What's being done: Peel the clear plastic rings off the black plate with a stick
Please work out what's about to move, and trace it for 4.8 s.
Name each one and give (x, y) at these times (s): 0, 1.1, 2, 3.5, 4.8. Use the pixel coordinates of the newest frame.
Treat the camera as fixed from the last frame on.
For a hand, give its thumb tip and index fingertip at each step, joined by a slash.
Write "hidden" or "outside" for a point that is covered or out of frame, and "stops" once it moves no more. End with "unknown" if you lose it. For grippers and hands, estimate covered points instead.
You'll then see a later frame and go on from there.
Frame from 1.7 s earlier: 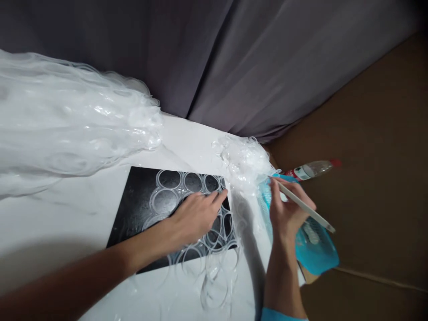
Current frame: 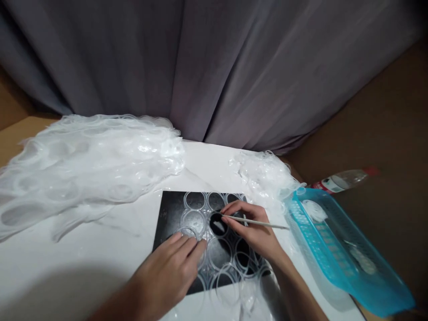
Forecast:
white pen-like stick: (254, 222) (233, 241) (273, 207) (259, 269) (262, 276)
left hand: (194, 255)/(208, 244) (194, 263)/(204, 245) (195, 260)/(203, 242) (196, 278)/(212, 262) (198, 280)/(214, 262)
right hand: (223, 216)/(225, 217) (206, 236)/(207, 240) (242, 185)/(242, 187) (224, 263)/(228, 271) (225, 264)/(229, 273)

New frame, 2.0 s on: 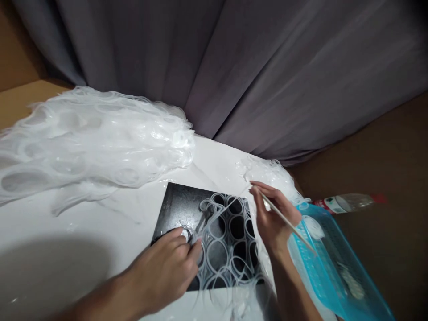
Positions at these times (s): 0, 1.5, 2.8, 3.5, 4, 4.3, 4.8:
white pen-like stick: (284, 218) (260, 279) (261, 286) (258, 287) (257, 286) (259, 289) (260, 291)
left hand: (192, 258)/(202, 240) (190, 276)/(208, 262) (191, 277)/(211, 263) (191, 280)/(211, 263) (190, 280)/(210, 263) (194, 277)/(211, 266) (193, 279)/(210, 266)
right hand: (254, 190)/(252, 193) (223, 267)/(227, 275) (223, 268)/(226, 277) (223, 267)/(225, 275) (222, 264)/(222, 272) (223, 267)/(226, 277) (223, 269)/(225, 279)

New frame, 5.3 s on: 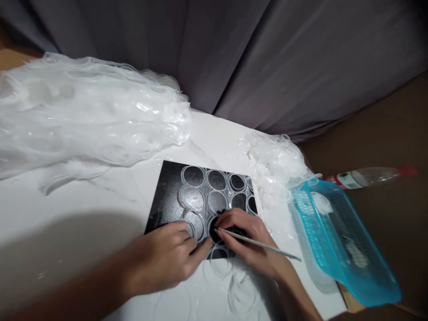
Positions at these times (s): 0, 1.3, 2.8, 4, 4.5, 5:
white pen-like stick: (257, 243) (256, 258) (352, 247) outside (286, 271) (279, 268)
clear plastic sheet of rings: (217, 232) (216, 226) (217, 232) (232, 266) (232, 293) (227, 277)
left hand: (193, 249)/(209, 238) (190, 253)/(210, 241) (185, 254)/(217, 244) outside (238, 294)/(247, 262) (237, 289)/(240, 257)
right hand: (220, 228)/(219, 235) (217, 243)/(219, 248) (317, 212)/(317, 214) (278, 283)/(275, 288) (250, 255)/(249, 260) (247, 253)/(249, 260)

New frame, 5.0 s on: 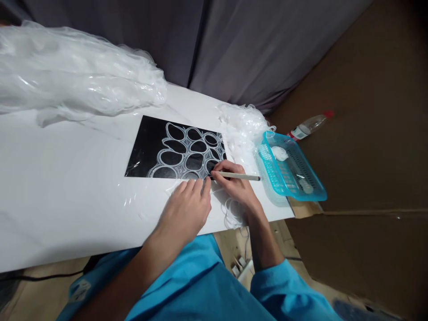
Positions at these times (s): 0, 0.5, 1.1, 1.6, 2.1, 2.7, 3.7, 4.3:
white pen-like stick: (235, 176) (224, 188) (294, 165) (211, 211) (255, 210) (254, 225) (243, 241) (232, 251)
small bunch of clear plastic rings: hidden hidden (270, 147) (165, 181) (98, 179) (180, 221) (188, 230) (188, 227)
left hand: (207, 197)/(210, 178) (205, 197)/(210, 180) (204, 190)/(212, 174) (159, 167)/(167, 155) (106, 170)/(105, 151) (190, 231)/(206, 218) (197, 240)/(209, 224) (197, 239)/(209, 220)
right hand: (214, 171)/(215, 177) (215, 172)/(211, 176) (272, 147)/(270, 147) (169, 203)/(163, 210) (221, 198)/(226, 204) (219, 210)/(222, 212) (212, 220)/(212, 226) (218, 216)/(210, 219)

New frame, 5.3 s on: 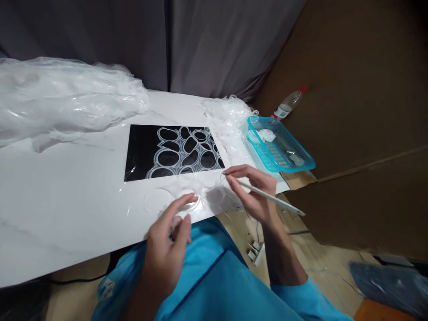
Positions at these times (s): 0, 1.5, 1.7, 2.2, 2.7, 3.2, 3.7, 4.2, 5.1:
white pen-like stick: (265, 194) (229, 205) (229, 205) (229, 205) (228, 206) (226, 202) (225, 192) (224, 194) (227, 201)
small bunch of clear plastic rings: (174, 227) (112, 209) (138, 211) (163, 207) (172, 210) (170, 210) (171, 210) hidden hidden
left hand: (188, 211)/(193, 193) (139, 213)/(155, 193) (155, 217)/(173, 216) (176, 214)/(191, 205) (182, 213)/(192, 200) (181, 213)/(192, 202) stops
right hand: (228, 177)/(227, 181) (201, 199)/(200, 202) (202, 197)/(200, 200) (202, 199)/(200, 201) (201, 200)/(199, 202) (199, 195)/(197, 198) (195, 186)/(196, 189) (197, 188)/(197, 192) (200, 191)/(201, 200)

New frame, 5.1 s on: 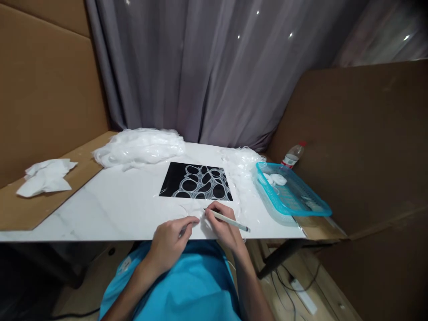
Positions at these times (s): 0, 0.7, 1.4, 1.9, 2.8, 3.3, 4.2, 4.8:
white pen-like stick: (227, 220) (230, 216) (228, 218) (229, 217) (252, 217) (256, 212) (212, 214) (201, 216)
small bunch of clear plastic rings: hidden hidden hidden hidden (168, 193) (162, 212) (157, 243) (164, 253)
left hand: (191, 223)/(201, 220) (192, 220)/(201, 219) (194, 211)/(197, 218) (178, 180)/(180, 171) (175, 188)/(178, 182) (170, 202)/(173, 196) (165, 229)/(175, 220) (169, 238)/(177, 225)
right hand: (207, 208)/(207, 216) (209, 207)/(208, 215) (208, 207)/(208, 216) (209, 206)/(209, 214) (230, 196)/(226, 205) (233, 198)/(231, 207) (189, 212)/(193, 214) (179, 217)/(186, 219)

